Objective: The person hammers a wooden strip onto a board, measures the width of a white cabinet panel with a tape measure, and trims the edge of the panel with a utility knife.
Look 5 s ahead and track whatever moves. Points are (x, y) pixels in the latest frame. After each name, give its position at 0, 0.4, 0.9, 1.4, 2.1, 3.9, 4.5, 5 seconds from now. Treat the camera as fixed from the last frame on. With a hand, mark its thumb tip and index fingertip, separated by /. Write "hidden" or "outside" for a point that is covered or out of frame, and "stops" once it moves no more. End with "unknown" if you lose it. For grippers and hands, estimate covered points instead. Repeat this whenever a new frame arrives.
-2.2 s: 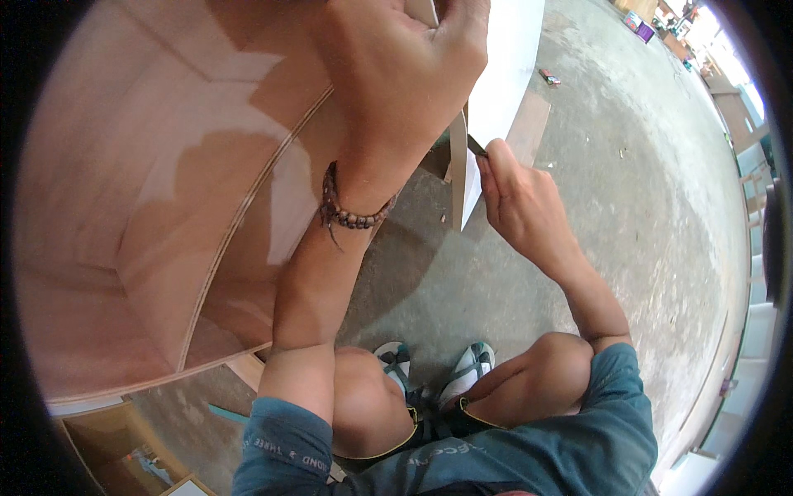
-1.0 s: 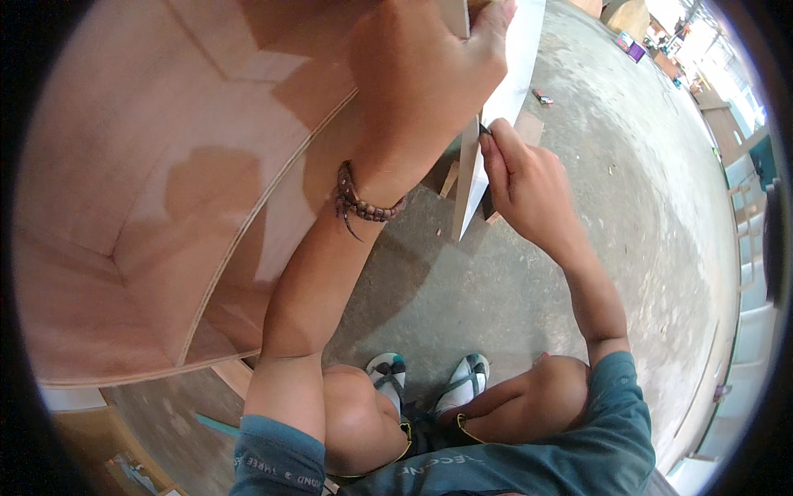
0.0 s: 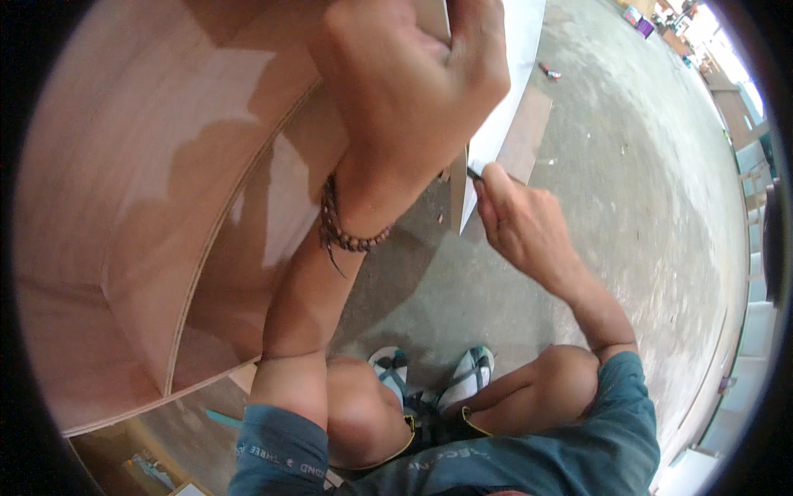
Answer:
long thin edging strip: (434, 19) (455, 160) (450, 162) (419, 103) (413, 113) (430, 132) (414, 131) (393, 126)
red utility knife: (489, 188) (478, 212) (478, 218) (477, 218) (476, 210) (474, 235) (483, 261) (469, 242)
left hand: outside outside outside (484, 117)/(464, 121) (488, 117)/(477, 126) (484, 106)/(471, 107) (478, 107)/(466, 106) (467, 126)/(450, 146)
right hand: (476, 192)/(490, 190) (472, 215)/(484, 211) (473, 219)/(484, 219) (471, 221)/(479, 220) (468, 212)/(477, 205) (466, 239)/(475, 238) (477, 262)/(485, 263) (464, 244)/(472, 247)

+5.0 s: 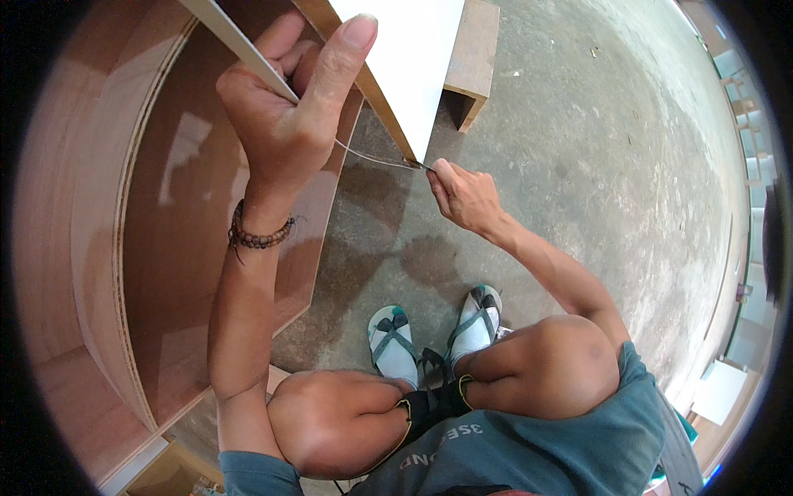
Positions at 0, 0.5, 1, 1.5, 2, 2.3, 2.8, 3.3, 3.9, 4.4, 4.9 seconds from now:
long thin edging strip: (260, 64) (244, 100) (231, 102) outside hidden hidden hidden hidden hidden hidden hidden
red utility knife: (437, 176) (446, 192) (440, 186) (484, 184) (516, 175) (657, 72) hidden hidden hidden hidden hidden
left hand: (352, 29)/(346, 62) (336, 42)/(338, 10) (303, 37)/(326, 29) (185, 25)/(229, 21) unknown
right hand: (433, 180)/(443, 181) (440, 196)/(450, 193) (436, 190)/(445, 188) (468, 178)/(473, 192) (475, 153)/(477, 166) (600, 19)/(584, 49) unknown

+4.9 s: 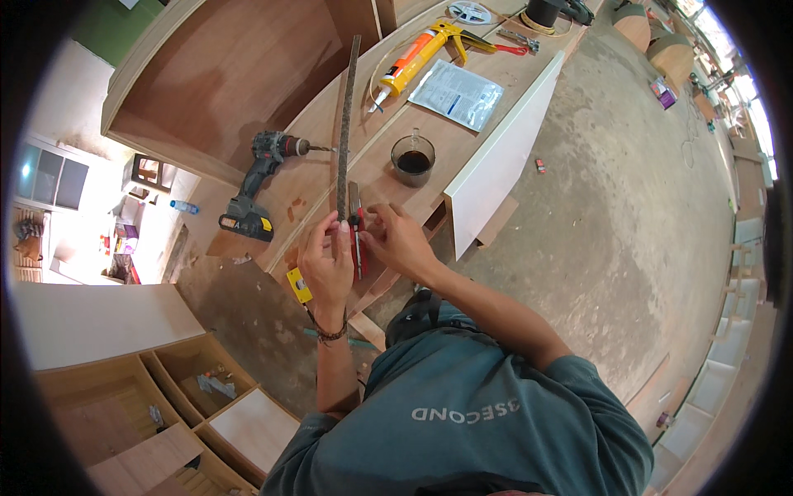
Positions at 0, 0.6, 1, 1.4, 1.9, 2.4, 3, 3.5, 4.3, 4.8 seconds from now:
yellow tape measure: (299, 285) (308, 281) (288, 284) (440, 277) (478, 234) (410, 252) (413, 262) (413, 259) (501, 293) (473, 324)
left hand: (343, 225)/(335, 214) (326, 278)/(295, 262) (305, 286)/(274, 269) (453, 298)/(411, 224) (482, 246)/(458, 232) (434, 228)/(420, 242) (435, 221)/(420, 243) (434, 223)/(419, 239) (504, 256)/(507, 266) (481, 299)/(479, 302)
right hand: (366, 231)/(373, 211) (432, 264)/(436, 264) (405, 273)/(406, 267) (453, 261)/(436, 240) (563, 80)/(559, 80) (552, 68)/(549, 67) (549, 64)/(545, 66) (544, 69)/(540, 71) (522, 169)/(515, 158) (511, 130)/(503, 108)

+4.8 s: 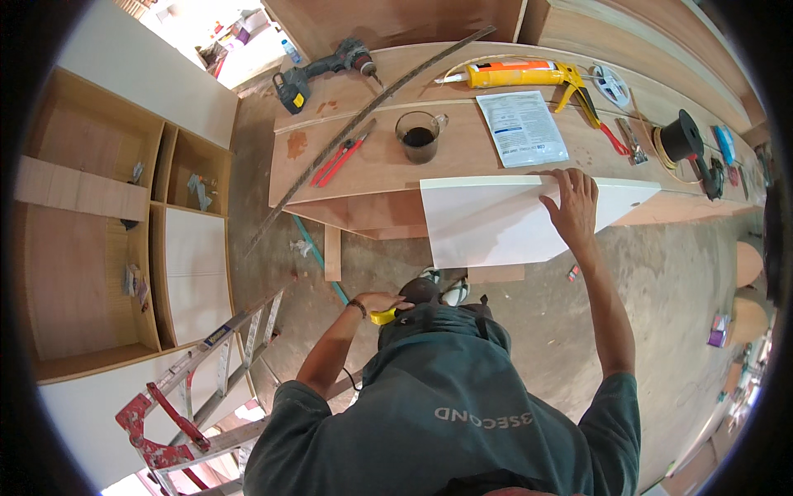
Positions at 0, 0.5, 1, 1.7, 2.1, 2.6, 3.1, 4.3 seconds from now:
white cabinet panel: (518, 221) (544, 251) (528, 288) (522, 323) (541, 360) (573, 437) (576, 463) (640, 475)
yellow tape measure: (384, 315) (387, 302) (371, 302) (393, 256) (366, 298) (443, 306) (553, 330) (668, 404)
left hand: (408, 304)/(407, 306) (420, 294)/(416, 306) (403, 292)/(407, 299) (409, 225)/(440, 241) (397, 304)/(384, 307) (471, 321)/(448, 320) (571, 344)/(548, 341) (668, 412)/(663, 409)
right hand: (546, 198)/(555, 172) (560, 256)/(565, 238) (580, 293)/(605, 278) (577, 334)/(572, 329) (592, 385)/(589, 380) (597, 485)/(600, 480) outside/(588, 495) (652, 490)/(648, 490)

